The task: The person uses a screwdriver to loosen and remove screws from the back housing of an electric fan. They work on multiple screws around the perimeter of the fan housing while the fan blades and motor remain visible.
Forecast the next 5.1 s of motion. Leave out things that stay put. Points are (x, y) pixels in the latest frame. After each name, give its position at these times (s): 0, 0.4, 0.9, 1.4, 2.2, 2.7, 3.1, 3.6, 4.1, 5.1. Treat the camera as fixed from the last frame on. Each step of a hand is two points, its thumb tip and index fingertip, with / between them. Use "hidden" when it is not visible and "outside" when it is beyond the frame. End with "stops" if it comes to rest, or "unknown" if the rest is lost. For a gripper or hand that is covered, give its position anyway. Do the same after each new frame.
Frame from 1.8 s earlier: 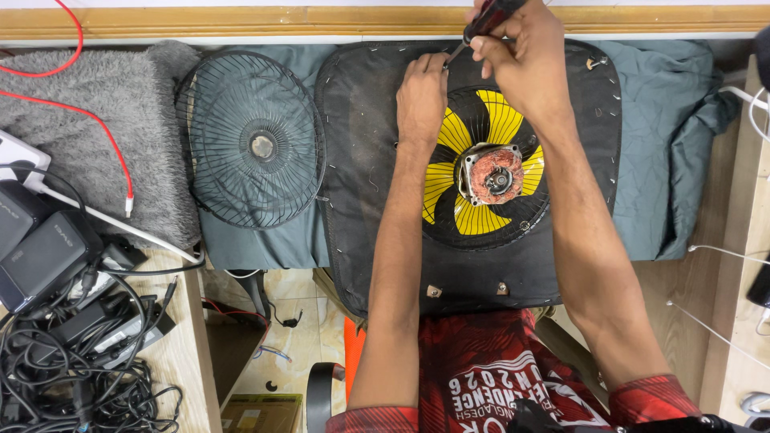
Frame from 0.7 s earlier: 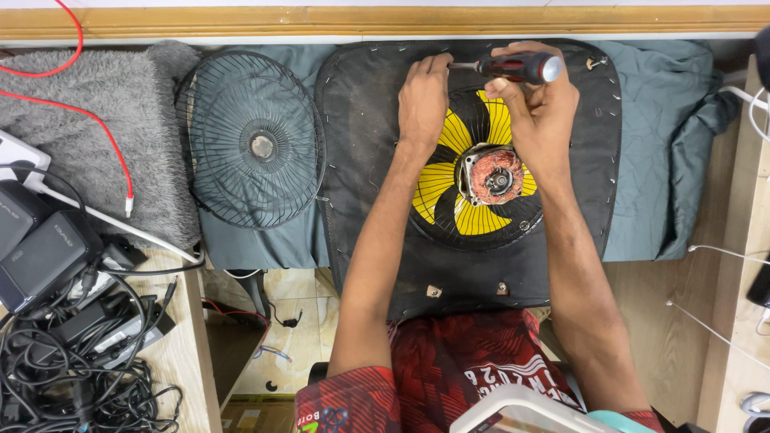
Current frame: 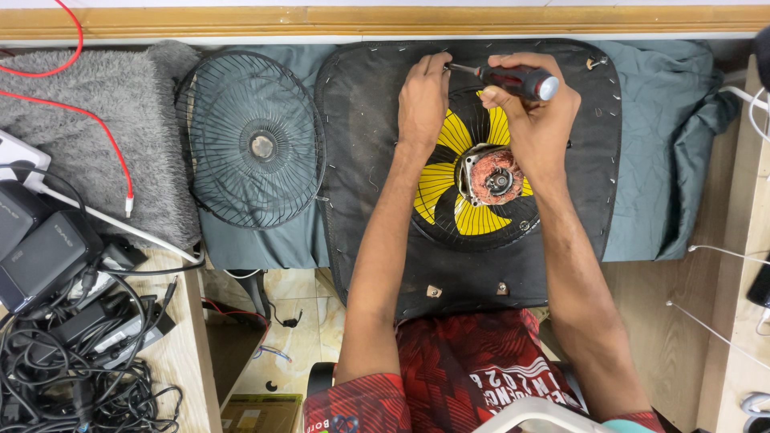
black and red screwdriver: (502, 77) (503, 80) (488, 68) (494, 45) (486, 25) (497, 26) (497, 27) (498, 32) (495, 38) (489, 40)
left hand: (447, 70)/(445, 55) (446, 71)/(445, 57) (451, 70)/(440, 60) (450, 69)/(446, 59) (445, 71)/(442, 58) (442, 74)/(441, 60) (435, 77)/(439, 61) (439, 76)/(439, 58) (445, 81)/(435, 54) (459, 94)/(434, 59)
right hand: (487, 83)/(501, 61) (478, 84)/(508, 66) (469, 76)/(487, 54) (473, 56)/(493, 37) (468, 47)/(489, 21) (466, 42)/(492, 17) (470, 44)/(487, 12) (479, 54)/(488, 24) stops

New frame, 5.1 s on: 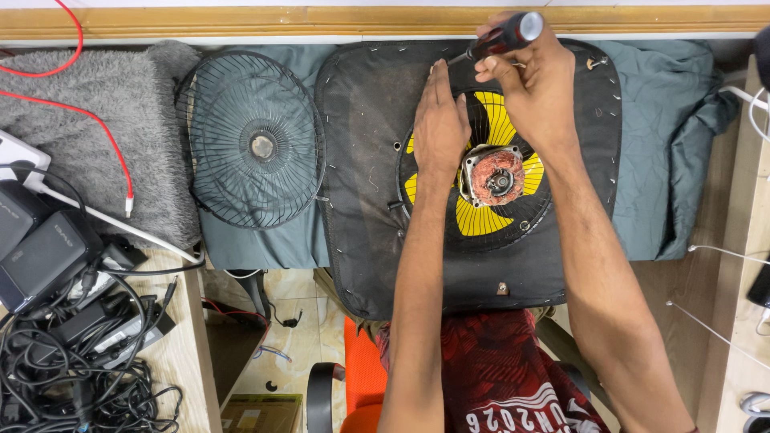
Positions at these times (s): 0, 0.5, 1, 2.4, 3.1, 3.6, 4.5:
black and red screwdriver: (493, 42) (498, 29) (491, 43) (486, 42) (493, 54) (493, 48) (499, 57)
right hand: (488, 57)/(496, 30) (484, 47)/(497, 22) (477, 53)/(493, 27) (471, 64)/(482, 32) (469, 70)/(489, 40) (479, 64)/(489, 36) (479, 66)/(497, 44)

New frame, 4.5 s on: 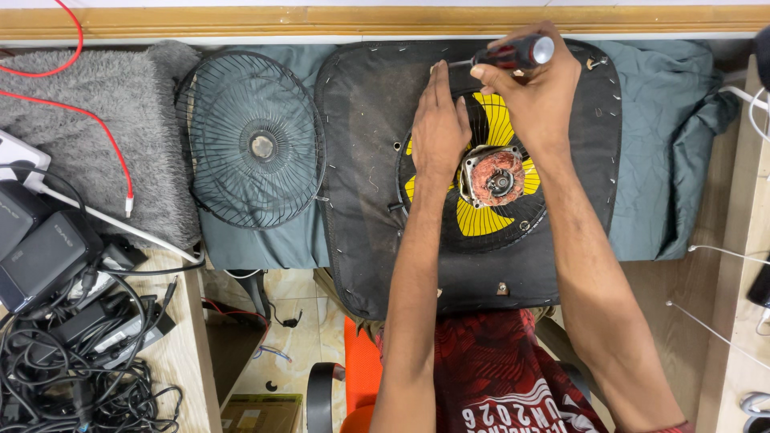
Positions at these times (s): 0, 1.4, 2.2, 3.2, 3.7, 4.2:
black and red screwdriver: (499, 57) (536, 51) (506, 41) (499, 34) (494, 34) (499, 44)
right hand: (479, 66)/(497, 43) (513, 50)/(531, 38) (485, 51)/(505, 32) (481, 47)/(500, 29) (478, 52)/(492, 27) (474, 52)/(500, 28)

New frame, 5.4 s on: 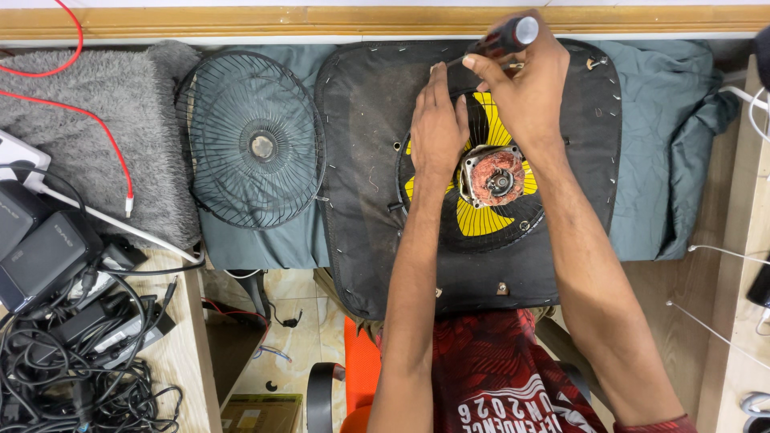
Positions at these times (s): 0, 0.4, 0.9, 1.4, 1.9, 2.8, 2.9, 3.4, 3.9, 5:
black and red screwdriver: (492, 45) (497, 43) (505, 42) (496, 44) (500, 46) (502, 49) (505, 50) (495, 52) (503, 55) (603, 165)
left hand: (463, 98)/(437, 63) (463, 98)/(437, 63) (462, 97)/(438, 62) (462, 97)/(437, 62) (462, 97)/(437, 63) (462, 97)/(438, 63) (462, 98)/(438, 63) (462, 98)/(438, 63) (462, 97)/(438, 64) (448, 68)/(448, 61)
right hand: (472, 55)/(489, 32) (479, 53)/(494, 31) (484, 53)/(500, 28) (476, 59)/(487, 30) (478, 57)/(498, 27) (480, 59)/(497, 35) (478, 58)/(500, 35) (476, 66)/(490, 41) (475, 68)/(494, 40) (576, 163)/(594, 163)

